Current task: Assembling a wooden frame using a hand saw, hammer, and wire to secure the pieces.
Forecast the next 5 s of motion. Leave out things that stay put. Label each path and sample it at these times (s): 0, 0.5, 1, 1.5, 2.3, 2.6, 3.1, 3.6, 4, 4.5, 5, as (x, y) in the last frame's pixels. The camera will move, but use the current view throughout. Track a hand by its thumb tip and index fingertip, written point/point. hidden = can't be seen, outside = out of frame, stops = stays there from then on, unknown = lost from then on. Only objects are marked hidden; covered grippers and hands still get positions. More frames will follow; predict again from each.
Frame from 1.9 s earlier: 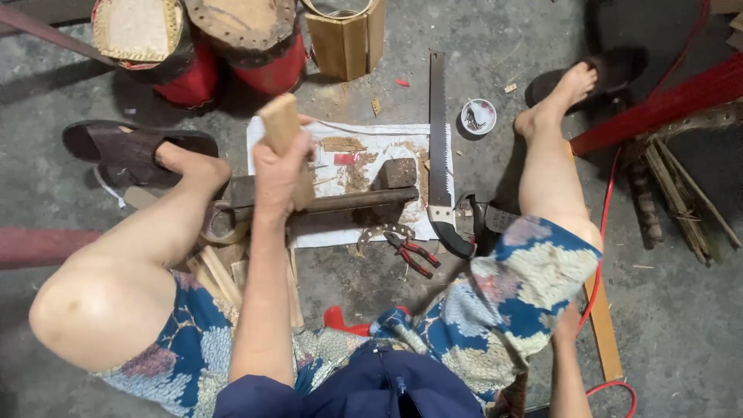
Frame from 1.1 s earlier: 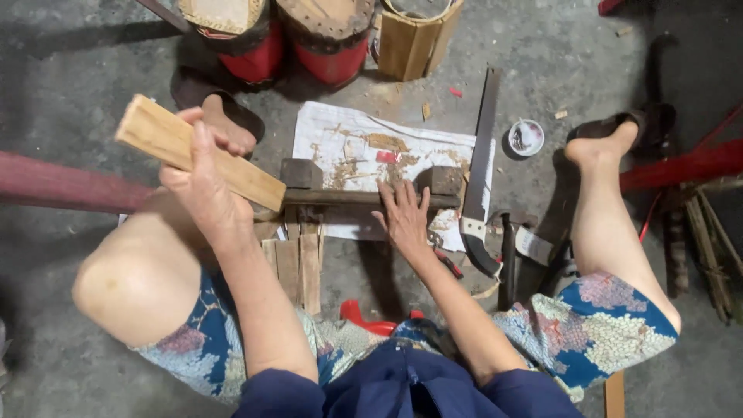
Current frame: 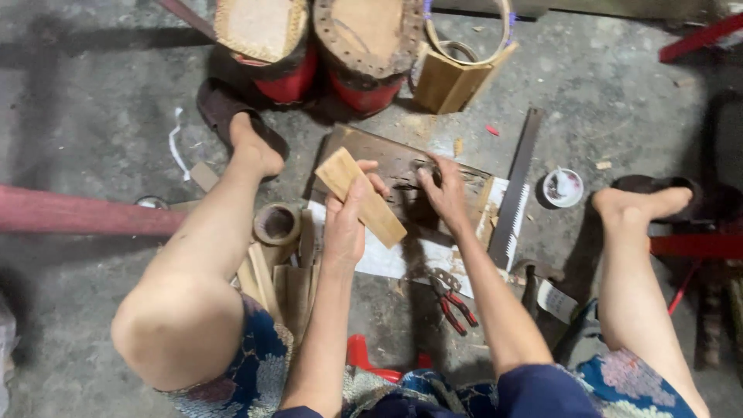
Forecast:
light wooden slat: (361, 197) (429, 243) (417, 249) (302, 211) (294, 257) stops
worn dark wooden bench block: (401, 186) (407, 193) (407, 193) (407, 193) (404, 183) (410, 185) (421, 204) stops
wooden slat frame with hoops: (462, 58) (462, 58) (462, 58) (462, 58) (462, 58) (462, 58) (462, 58) (462, 58) (465, 43) (492, 78) (518, 176)
left hand: (360, 177)/(369, 164) (406, 200)/(428, 177) (402, 199)/(427, 193) (321, 205)/(309, 202) (374, 189)/(350, 202) (384, 202)/(374, 203) (343, 227)/(323, 236) (384, 187)/(365, 167) (384, 184)/(366, 163) (384, 189)/(366, 167) (409, 202)/(384, 177)
right hand: (419, 172)/(425, 153) (441, 261)/(431, 264) (426, 271)/(416, 276) (423, 265)/(420, 269) (490, 273)/(510, 269) (485, 277)/(517, 267) (514, 273)/(539, 270) (514, 111)/(527, 117) (478, 49)/(502, 63) (502, 121)/(519, 109) (518, 220)/(546, 210)

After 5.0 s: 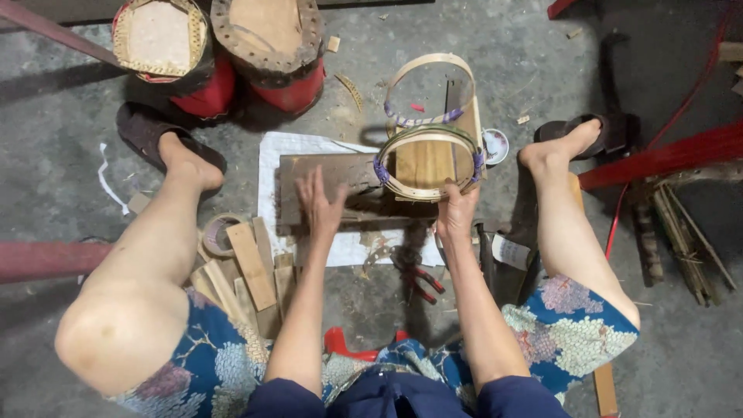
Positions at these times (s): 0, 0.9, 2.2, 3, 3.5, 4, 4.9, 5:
light wooden slat: (252, 266) (252, 266) (310, 204) (387, 185) stops
wooden slat frame with hoops: (432, 134) (412, 170) (417, 170) (422, 172) (419, 171) (428, 173) stops
left hand: (345, 182)/(318, 164) (377, 221)/(366, 211) (331, 201)/(311, 201) (382, 200)/(373, 175) (358, 211)/(361, 202) (390, 234)/(378, 212) (389, 168)/(392, 133) (392, 163)/(395, 139)
right hand: (444, 175)/(465, 160) (424, 220)/(462, 186) (425, 223)/(437, 215) (434, 226)/(441, 215) (438, 232)/(443, 218) (433, 223)/(447, 212) (435, 218)/(439, 223) (433, 218)/(440, 227)

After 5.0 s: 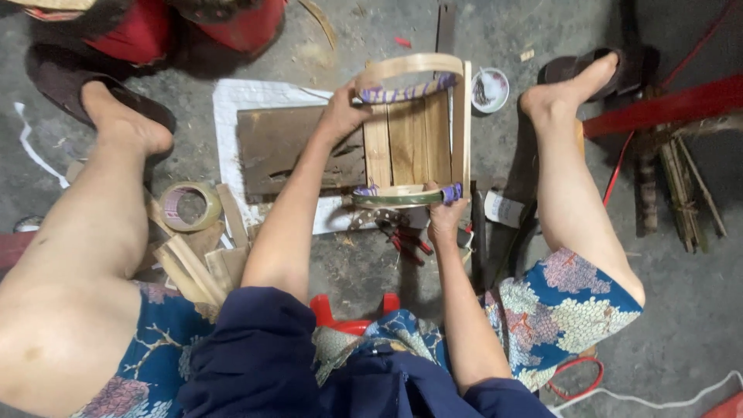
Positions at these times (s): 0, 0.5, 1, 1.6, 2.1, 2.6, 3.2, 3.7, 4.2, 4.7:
wooden slat frame with hoops: (416, 132) (406, 135) (404, 139) (408, 131) (337, 125) (167, 92) outside outside (83, 365) (90, 391)
left hand: (375, 118)/(377, 87) (368, 111)/(380, 86) (366, 116)/(379, 98) (310, 158)/(308, 149) (130, 88)/(124, 71) outside outside outside (101, 410)/(81, 384) (111, 412)/(87, 406)
right hand: (423, 180)/(431, 191) (428, 194)/(435, 173) (426, 193)/(432, 178) (423, 182)/(429, 179) (363, 193)/(375, 168) (213, 138)/(222, 127) (19, 130)/(43, 119) (14, 191)/(58, 161) (407, 133)/(416, 125) (389, 198)/(393, 198)

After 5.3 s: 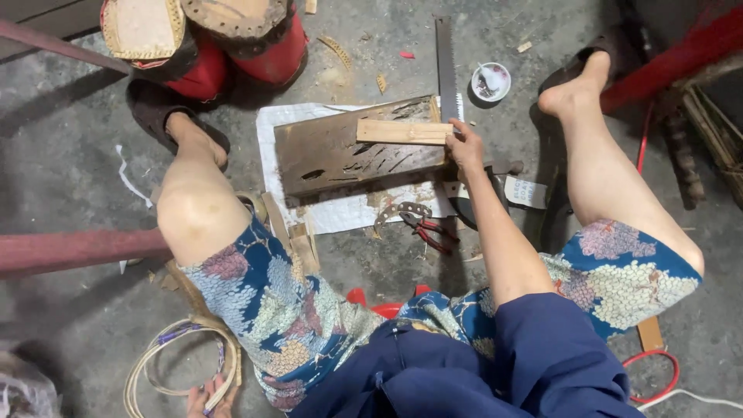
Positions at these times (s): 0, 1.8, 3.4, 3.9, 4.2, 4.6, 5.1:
light wooden slat: (404, 132) (398, 127) stops
wooden slat frame with hoops: (186, 366) hidden hidden hidden hidden (160, 413) (166, 406)
right hand: (449, 140)/(448, 120) (507, 137)/(511, 130) (699, 247)/(719, 233) (551, 144)/(563, 117) (454, 102)/(454, 87) (410, 123)/(412, 99) (409, 137)/(417, 103)

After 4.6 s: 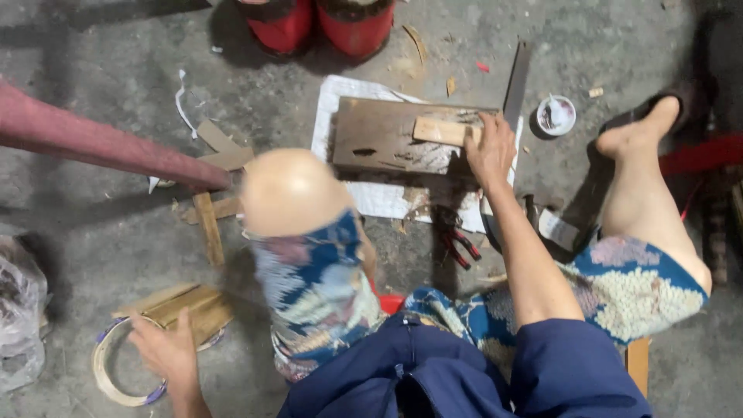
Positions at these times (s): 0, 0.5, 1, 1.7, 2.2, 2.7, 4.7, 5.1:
light wooden slat: (453, 132) (452, 135) (458, 123) (424, 65) (436, 59) (431, 60) (471, 130) (462, 130)
wooden slat frame with hoops: (159, 339) (162, 336) (202, 260) (400, 86) (426, 85) (421, 90) (183, 303) (181, 308)
left hand: (185, 310)/(129, 313) (160, 324)/(117, 329) (197, 278)/(165, 254) (369, 89)/(360, 30) (393, 69)/(389, 13) (387, 66)/(385, 15) (225, 295)/(176, 280) (212, 300)/(154, 302)
right hand: (472, 138)/(481, 116) (463, 151)/(482, 121) (472, 142)/(483, 125) (448, 106)/(468, 70) (465, 99)/(469, 71) (468, 104)/(467, 72) (502, 135)/(529, 117) (511, 152)/(514, 142)

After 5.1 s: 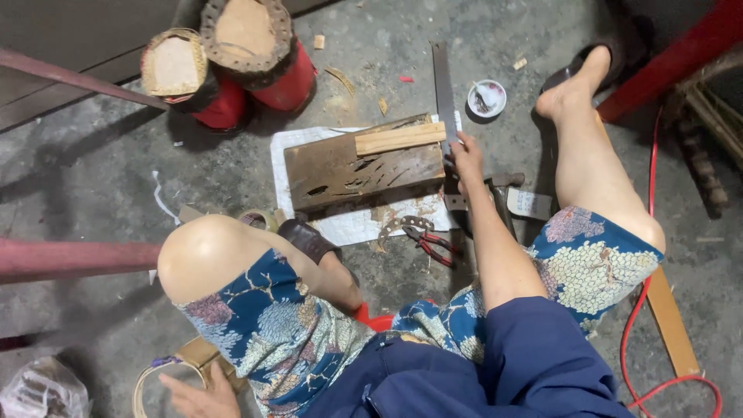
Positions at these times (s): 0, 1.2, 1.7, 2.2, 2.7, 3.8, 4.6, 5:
light wooden slat: (401, 138) (401, 138) (391, 136) (389, 138) (387, 137) (387, 143) stops
worn dark wooden bench block: (363, 164) (363, 164) (363, 164) (363, 164) (359, 150) (348, 166) stops
hand saw with black handle: (448, 142) (448, 142) (447, 137) (452, 131) (457, 108) (455, 117) (433, 130) (431, 137)
right hand: (452, 141)/(454, 131) (466, 156)/(470, 149) (450, 222)/(471, 199) (454, 216)/(470, 200) (440, 182)/(446, 171) (440, 201)/(446, 203) (432, 218)/(439, 211) (432, 227)/(440, 218)

